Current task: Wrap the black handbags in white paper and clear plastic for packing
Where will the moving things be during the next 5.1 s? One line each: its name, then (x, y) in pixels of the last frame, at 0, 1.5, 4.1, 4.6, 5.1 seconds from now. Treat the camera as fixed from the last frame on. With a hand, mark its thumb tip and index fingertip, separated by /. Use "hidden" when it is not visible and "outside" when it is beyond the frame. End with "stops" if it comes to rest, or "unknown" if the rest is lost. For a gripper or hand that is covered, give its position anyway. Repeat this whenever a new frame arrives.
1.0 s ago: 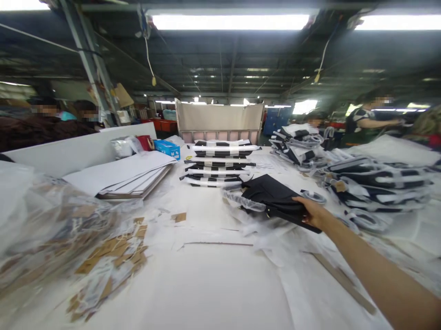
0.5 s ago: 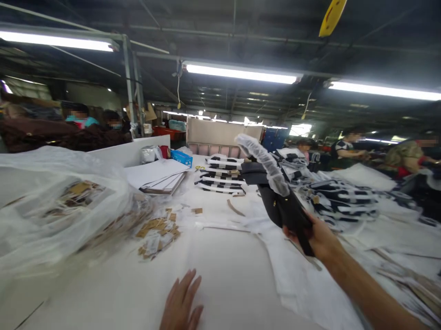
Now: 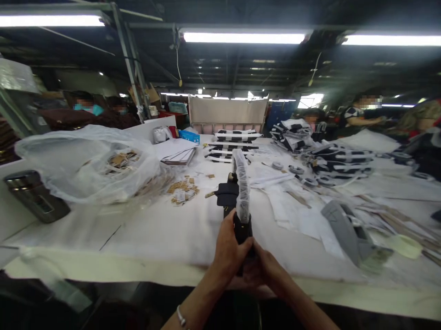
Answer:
left hand: (249, 237)/(235, 208) (248, 245)/(245, 256) unknown
right hand: (249, 238)/(245, 255) (329, 248)/(337, 252) (413, 246)/(409, 244) unknown

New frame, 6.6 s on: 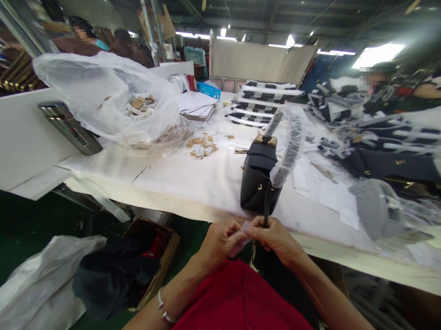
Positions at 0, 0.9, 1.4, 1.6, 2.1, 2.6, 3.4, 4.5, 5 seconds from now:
black handbag with wrapped handle: (262, 178) (262, 176) (261, 176) (261, 175) (262, 171) (264, 168) (261, 171) (266, 172) (268, 174)
clear plastic strap sleeve: (242, 233) (238, 238) (238, 238) (243, 238) (257, 213) (259, 212) (266, 196) (267, 200) (264, 201)
left hand: (246, 234)/(241, 241) (233, 236)/(235, 236) (236, 234)/(237, 239) (241, 235)/(243, 236) (260, 200)/(253, 205) (264, 190)/(257, 201) (266, 207)/(273, 199) (274, 196)/(265, 207) (274, 198)/(264, 202)
right hand: (244, 228)/(251, 234) (263, 215)/(263, 216) (259, 214)/(260, 216) (258, 214)/(260, 218) (275, 208)/(267, 208) (272, 194)/(268, 206) (271, 191)/(271, 206) (274, 190)/(272, 202) outside/(439, 230)

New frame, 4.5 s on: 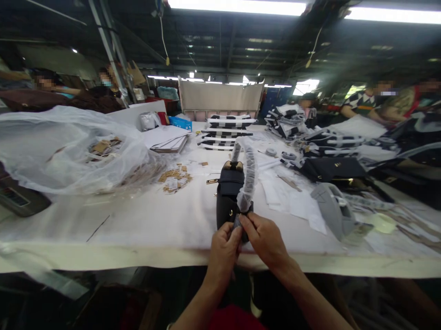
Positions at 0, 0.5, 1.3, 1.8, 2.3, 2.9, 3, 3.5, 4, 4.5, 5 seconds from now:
black handbag with wrapped handle: (233, 199) (236, 200) (237, 199) (237, 200) (237, 199) (231, 201) (229, 200) (225, 200) stops
clear plastic strap sleeve: (238, 229) (236, 231) (235, 230) (236, 229) (238, 228) (238, 238) (236, 240) (230, 251) (232, 257) (229, 263) (234, 245)
piece of clear tape: hidden hidden (369, 219) (365, 240) (318, 236) (244, 230) (237, 225) (237, 228) (236, 230) (236, 230) hidden
left hand: (241, 224)/(238, 236) (242, 226)/(238, 231) (244, 227)/(236, 231) (245, 226)/(237, 230) (244, 224)/(238, 228) (241, 228)/(240, 237) (240, 228)/(241, 238) (234, 229)/(239, 238) (235, 232)/(242, 242) (238, 236)/(243, 245) (236, 240)/(239, 246)
right hand: (241, 217)/(244, 229) (370, 205)/(374, 221) (371, 216)/(368, 221) (370, 232)/(374, 242) (363, 230)/(370, 237) (245, 230)/(253, 237) (239, 225)/(246, 233) (239, 233)/(246, 229) (237, 231)/(242, 237) (245, 234)/(240, 241) (230, 241)/(244, 239)

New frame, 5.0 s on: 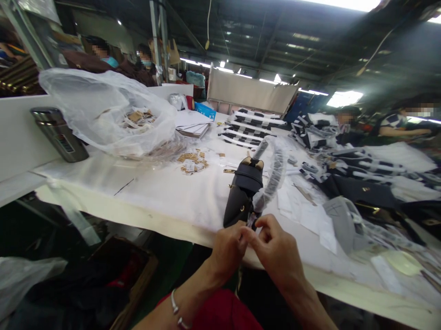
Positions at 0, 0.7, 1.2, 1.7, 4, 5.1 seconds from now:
black handbag with wrapped handle: (245, 194) (243, 193) (243, 198) (246, 200) (252, 197) (259, 190)
clear plastic strap sleeve: (247, 234) (246, 234) (243, 247) (241, 233) hidden hidden
left hand: (247, 230)/(248, 237) (253, 227)/(251, 241) (247, 260)/(249, 271) (217, 232)/(216, 239) (235, 166)/(233, 167) (268, 210)/(251, 206)
right hand: (245, 228)/(257, 231) (251, 220)/(256, 233) (252, 221)/(254, 229) (262, 225)/(259, 228) (249, 230)/(257, 216) (264, 190)/(259, 186)

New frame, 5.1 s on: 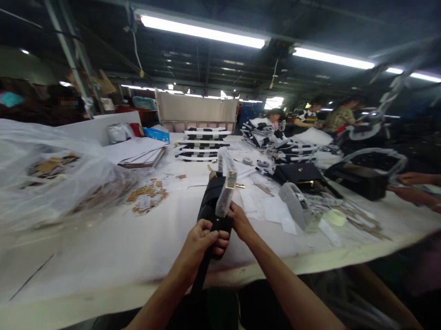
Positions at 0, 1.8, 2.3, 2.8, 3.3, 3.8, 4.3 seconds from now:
black handbag with wrapped handle: (216, 209) hidden hidden (214, 227) (212, 226) (209, 222) (211, 222)
clear plastic strap sleeve: hidden hidden hidden (210, 302) (178, 311) (183, 312) (195, 295)

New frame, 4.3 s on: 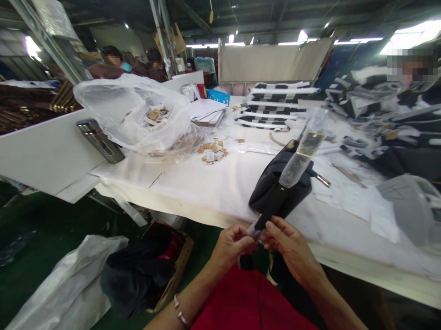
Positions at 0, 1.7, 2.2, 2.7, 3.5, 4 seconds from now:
clear plastic strap sleeve: (253, 234) hidden hidden (264, 218) stops

